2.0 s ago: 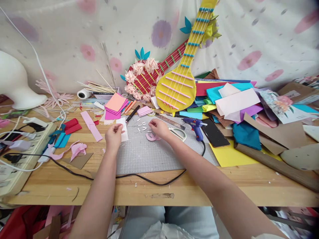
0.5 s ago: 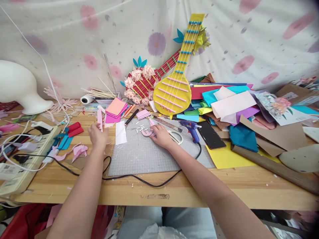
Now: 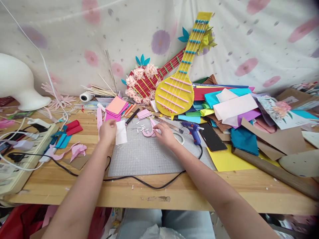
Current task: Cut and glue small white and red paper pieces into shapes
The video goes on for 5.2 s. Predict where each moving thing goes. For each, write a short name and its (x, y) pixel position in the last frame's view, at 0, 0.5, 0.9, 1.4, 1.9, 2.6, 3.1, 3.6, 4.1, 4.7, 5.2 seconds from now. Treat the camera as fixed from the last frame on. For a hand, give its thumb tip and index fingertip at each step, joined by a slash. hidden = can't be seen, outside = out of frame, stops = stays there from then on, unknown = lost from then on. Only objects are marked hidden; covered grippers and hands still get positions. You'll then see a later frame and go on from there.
red paper strip: (73, 127) (85, 118) (95, 110) (152, 138) (152, 145) (153, 148) (151, 143) (135, 150) stops
white-handled scissors: (177, 136) (177, 136) (177, 136) (177, 136) (177, 136) (177, 136) (177, 136) (177, 136) (172, 137) (162, 138) (152, 137)
right hand: (154, 130)/(153, 129) (157, 132)/(155, 131) (156, 131)/(155, 128) (150, 136)/(152, 131) (154, 142)/(153, 136) (162, 146)/(163, 143) (163, 140)/(165, 139) (172, 133)/(170, 133) (174, 141)/(176, 138) (161, 146)/(163, 136) (154, 143)/(157, 136)

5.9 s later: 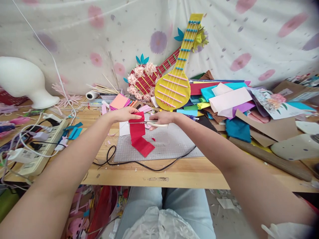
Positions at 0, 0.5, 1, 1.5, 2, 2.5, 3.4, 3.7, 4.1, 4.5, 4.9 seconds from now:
red paper strip: (139, 137) (142, 144) (142, 144) (145, 142) (143, 129) (145, 127) (167, 125) (166, 126) (154, 132) (152, 132) (153, 134)
narrow red paper offcut: hidden (129, 109) (118, 113) (109, 117) stops
white-handled scissors: (152, 123) (153, 123) (165, 121) (168, 125) (169, 127) (179, 132) stops
left hand: (142, 120)/(141, 120) (134, 113)/(132, 111) (128, 119)/(119, 110) (140, 137)/(140, 132) (142, 123)/(142, 123) (144, 119)/(144, 118) (121, 139)/(117, 132) (128, 126)/(128, 119) (141, 125)/(135, 119) (149, 132)/(145, 124) (149, 128)/(148, 128)
right hand: (151, 131)/(154, 127) (153, 129)/(159, 126) (164, 124)/(168, 125) (168, 127)/(172, 126) (170, 129)/(174, 126) (151, 126)/(148, 125) (169, 124)/(171, 122) (168, 124)/(170, 121) (155, 131)/(157, 126) (159, 130)/(162, 124) (156, 130)/(160, 126)

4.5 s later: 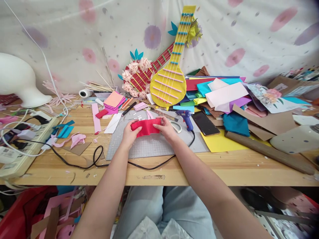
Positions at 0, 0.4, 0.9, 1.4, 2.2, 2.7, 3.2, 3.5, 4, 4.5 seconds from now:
red paper strip: (146, 127) (146, 129) (149, 128) (153, 125) (131, 123) (132, 125) (138, 127) (140, 128) (141, 128) (141, 125)
white-handled scissors: (174, 125) (174, 125) (174, 125) (174, 125) (174, 125) (165, 125) (167, 119) (165, 131) stops
left hand: (143, 127)/(139, 120) (143, 124)/(143, 124) (145, 128)/(144, 126) (148, 129)/(145, 126) (127, 118)/(129, 117) (133, 121)/(131, 117) (135, 121)/(135, 119) (139, 124)/(138, 121) stops
right hand: (153, 124)/(157, 119) (151, 125)/(155, 121) (157, 121)/(160, 120) (166, 116)/(167, 115) (163, 123)/(165, 119) (166, 129)/(174, 123) (167, 125)/(167, 125) (169, 132)/(165, 139) (171, 125)/(167, 139) (172, 125)/(167, 142)

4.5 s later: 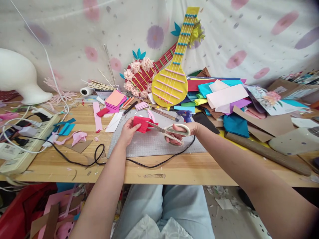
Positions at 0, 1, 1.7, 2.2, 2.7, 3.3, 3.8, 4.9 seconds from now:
red paper strip: (143, 124) (146, 128) (144, 128) (103, 125) (95, 125) stops
small red paper rectangle: hidden hidden hidden hidden (130, 118) (151, 129) stops
white-handled scissors: (167, 131) (162, 128) (168, 120) (170, 120) (172, 124) stops
small white paper roll: hidden hidden hidden hidden hidden hidden (134, 116) (145, 124)
left hand: (141, 125)/(139, 119) (146, 129)/(138, 121) (138, 124)/(132, 118) (107, 113)/(90, 100) (131, 117)/(122, 98) (135, 121)/(132, 120) (132, 115)/(131, 116) (143, 126)/(144, 123)
right hand: (174, 125)/(169, 142) (166, 123)/(164, 136) (162, 118)/(161, 124) (169, 123)/(171, 120) (160, 119)/(162, 115) (154, 129)/(155, 121) (154, 128)/(154, 122) (185, 121)/(193, 126)

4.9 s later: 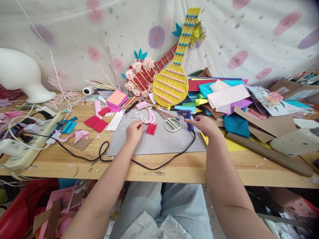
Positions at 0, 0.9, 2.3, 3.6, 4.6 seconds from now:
blue hot glue gun: (187, 117) (170, 117) (172, 117) (176, 116) (162, 124)
small white paper roll: (145, 123) (138, 122) (132, 122) (136, 120) (142, 123)
left hand: (143, 125)/(145, 123) (139, 125)/(139, 122) (132, 121)/(131, 122) (133, 122)/(136, 121) (141, 125)/(141, 126)
right hand: (185, 120)/(193, 125) (165, 120)/(165, 120) (166, 120)/(166, 118) (170, 119)/(171, 120) (157, 127)/(159, 128)

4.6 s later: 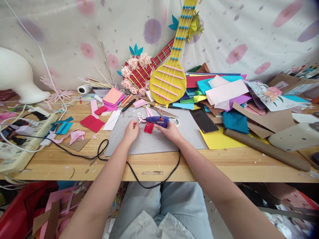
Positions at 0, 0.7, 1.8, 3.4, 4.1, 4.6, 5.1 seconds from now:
small red paper rectangle: (149, 128) (149, 128) (149, 128) (149, 128) (149, 128) (146, 131) (154, 133)
blue hot glue gun: (160, 122) (155, 124) (158, 123) hidden (184, 116) stops
small white paper roll: (139, 121) (139, 122) (139, 121) (138, 121) (138, 119) (136, 119) (148, 128)
left hand: (138, 124)/(138, 125) (139, 124)/(139, 124) (139, 124)/(139, 124) (137, 122)/(137, 123) (137, 121)/(137, 121) (136, 121)/(136, 121) (146, 130)/(145, 130)

